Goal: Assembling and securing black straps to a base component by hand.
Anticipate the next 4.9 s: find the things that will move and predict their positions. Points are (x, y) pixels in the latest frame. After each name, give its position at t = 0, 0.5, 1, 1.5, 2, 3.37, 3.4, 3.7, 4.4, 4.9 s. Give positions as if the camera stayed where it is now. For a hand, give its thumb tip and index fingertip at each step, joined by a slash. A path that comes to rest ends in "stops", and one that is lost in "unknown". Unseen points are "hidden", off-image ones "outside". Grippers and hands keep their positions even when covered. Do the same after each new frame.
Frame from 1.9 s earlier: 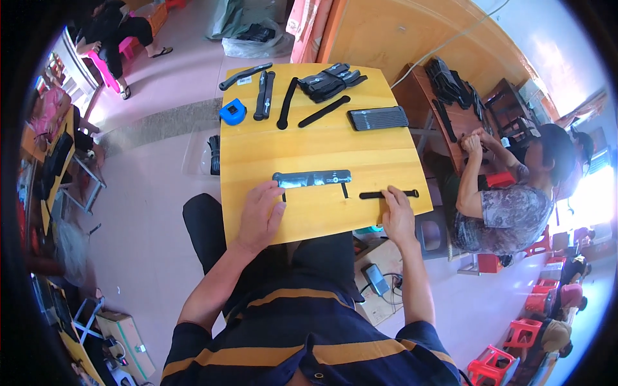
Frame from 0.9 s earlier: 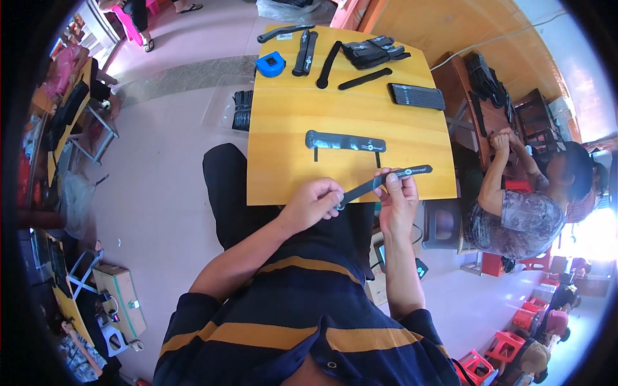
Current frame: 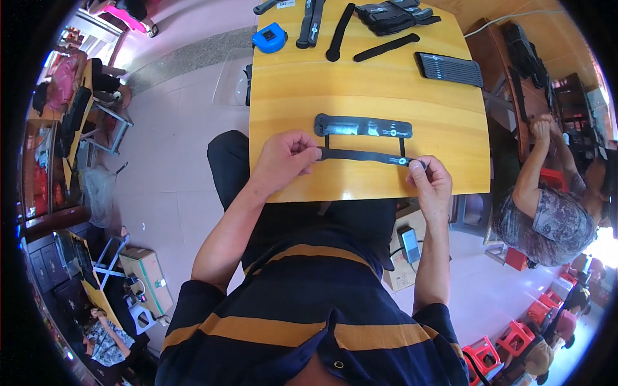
black strap with white logo: (369, 155) (362, 138) (363, 138) (362, 137) stops
left hand: (318, 153)/(316, 153) (311, 135)/(310, 130) (313, 139)/(309, 132) (313, 140)/(310, 133) (313, 140)/(310, 134) (313, 137)/(311, 130) (314, 136)/(312, 129) (313, 135)/(310, 128) (356, 93)/(358, 78) (354, 101)/(355, 86)
right hand: (414, 161)/(411, 165) (412, 144)/(411, 153) (412, 141)/(411, 151) (411, 141)/(410, 151) (409, 142)/(410, 150) (405, 136)/(411, 147) (404, 136)/(412, 147) (408, 136)/(423, 127) (363, 94)/(368, 73) (377, 99)/(380, 79)

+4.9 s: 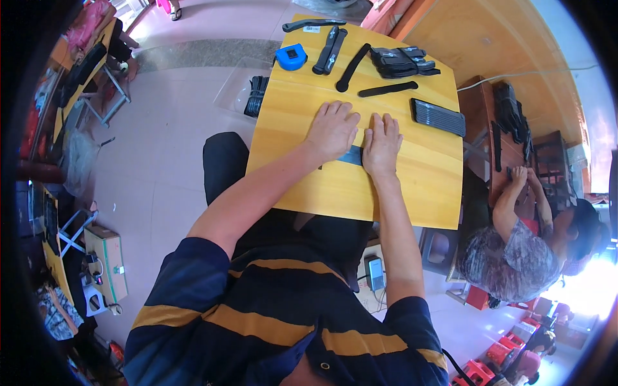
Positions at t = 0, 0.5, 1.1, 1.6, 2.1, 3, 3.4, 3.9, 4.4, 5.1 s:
black hook-and-loop strap: (388, 89) (388, 89) (388, 89) (388, 89) (388, 89) (392, 89) (367, 84) (340, 211) (332, 261) (329, 267)
black strap with white logo: hidden hidden hidden hidden hidden hidden hidden (341, 209) (333, 257) (330, 263)
right hand: (370, 132)/(376, 115) (370, 139)/(379, 119) (373, 139)/(381, 120) (371, 136)/(384, 118) (376, 141)/(388, 121) (376, 101)/(375, 85) (369, 89)/(368, 77) (352, 175)/(336, 168) (329, 228)/(319, 222) (334, 241)/(329, 233)

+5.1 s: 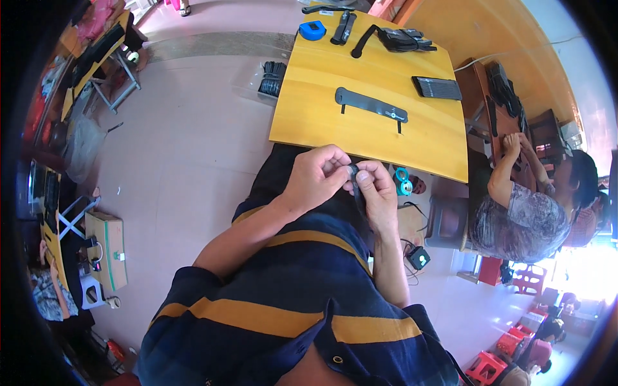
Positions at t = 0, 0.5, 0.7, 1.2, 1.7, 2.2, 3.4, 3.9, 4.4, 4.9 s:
black hook-and-loop strap: (358, 195) (355, 159) (357, 155) (358, 154) (357, 155) (359, 156) (358, 154) (353, 158) (347, 159) (346, 159)
black strap with white logo: (358, 195) (356, 161) (357, 158) (358, 158) (358, 158) (359, 159) (357, 158) (352, 163) (346, 164) (344, 165)
right hand: (361, 171)/(355, 166) (357, 166)/(359, 158) (359, 164)/(361, 158) (360, 163)/(362, 158) (360, 164)/(362, 157) (361, 165)/(363, 158) (359, 165)/(362, 158) (355, 166)/(357, 160) (351, 169)/(352, 162) (349, 169)/(350, 164)

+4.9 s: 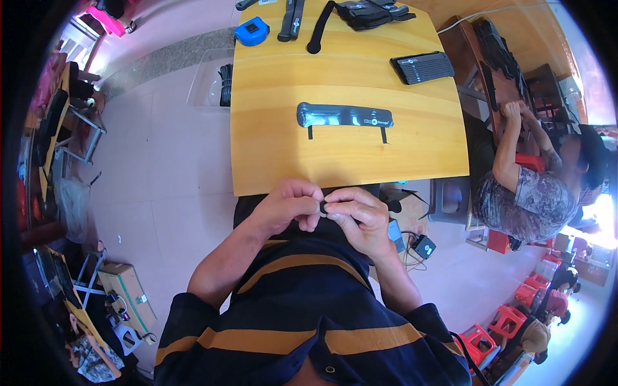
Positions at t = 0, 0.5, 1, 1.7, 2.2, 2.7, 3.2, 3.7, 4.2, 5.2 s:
black hook-and-loop strap: (323, 207) (323, 213) (322, 215) (343, 198) (336, 209) (342, 199) (356, 190) (225, 129) (473, 83) (427, 94)
black strap with white logo: (323, 207) (322, 213) (322, 215) (342, 198) (335, 209) (340, 199) (349, 190) (395, 183) (332, 208) (346, 203)
left hand: (317, 204)/(318, 212) (319, 213)/(317, 217) (318, 209)/(314, 220) (332, 212)/(322, 217) (329, 206)/(323, 217) (341, 208)/(325, 216) (354, 201)/(344, 215) (134, 122)/(135, 147) (440, 37)/(431, 55) (389, 86)/(374, 89)
right hand: (329, 212)/(329, 208) (328, 219)/(329, 214) (328, 221)/(329, 217) (338, 212)/(349, 216) (341, 205)/(343, 223) (344, 204)/(343, 219) (361, 196)/(345, 215) (441, 200)/(429, 203) (367, 205)/(361, 222) (375, 201)/(368, 220)

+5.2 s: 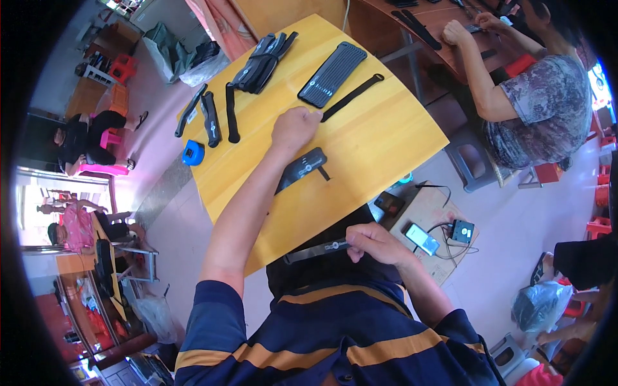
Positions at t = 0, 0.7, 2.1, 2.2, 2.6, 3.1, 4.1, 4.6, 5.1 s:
black strap with white logo: (323, 250) (323, 255) (318, 253) (318, 253) (317, 256) (315, 258) stops
left hand: (319, 114)/(310, 126) (328, 265)/(322, 255) (311, 260)/(311, 258) (312, 260)/(312, 258) (311, 260)/(310, 262) (310, 263)/(309, 263) (307, 265)/(309, 267) stops
right hand: (348, 235)/(355, 253) (336, 240)/(333, 245) (320, 265)/(318, 251) (319, 264)/(317, 250) (319, 266)/(317, 253) (316, 265)/(311, 254) (311, 269)/(306, 258) (318, 270)/(313, 257) (319, 266)/(314, 258)

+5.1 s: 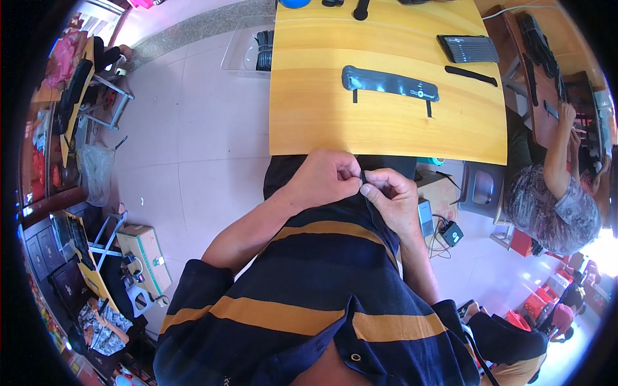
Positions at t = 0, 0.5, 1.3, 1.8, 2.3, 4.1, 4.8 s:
black strap with white logo: (364, 179) (364, 179) (373, 179) (370, 179) (373, 190) (373, 188) (370, 180)

